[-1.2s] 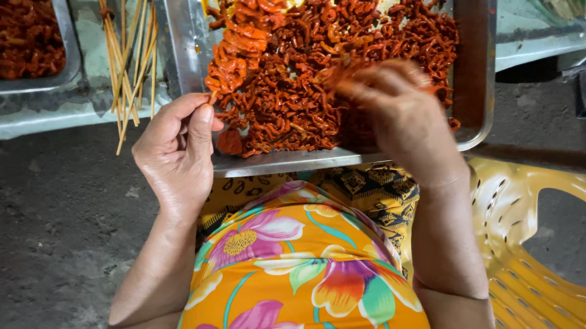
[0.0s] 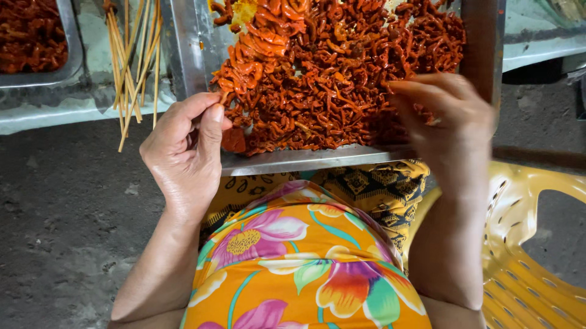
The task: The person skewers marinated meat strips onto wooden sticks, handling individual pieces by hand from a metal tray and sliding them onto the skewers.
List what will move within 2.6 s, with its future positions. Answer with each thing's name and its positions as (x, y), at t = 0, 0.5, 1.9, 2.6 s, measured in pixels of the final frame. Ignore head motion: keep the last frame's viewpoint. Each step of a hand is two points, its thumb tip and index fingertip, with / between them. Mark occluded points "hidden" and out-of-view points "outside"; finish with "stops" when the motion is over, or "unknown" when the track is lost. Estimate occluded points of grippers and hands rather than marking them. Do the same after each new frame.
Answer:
wooden skewer threaded with orange marinated meat: (257, 48) (261, 48) (276, 55) (273, 58)
right hand: (399, 99)/(398, 87) (359, 73)/(364, 64) (433, 114)/(435, 105) (425, 115)/(424, 107)

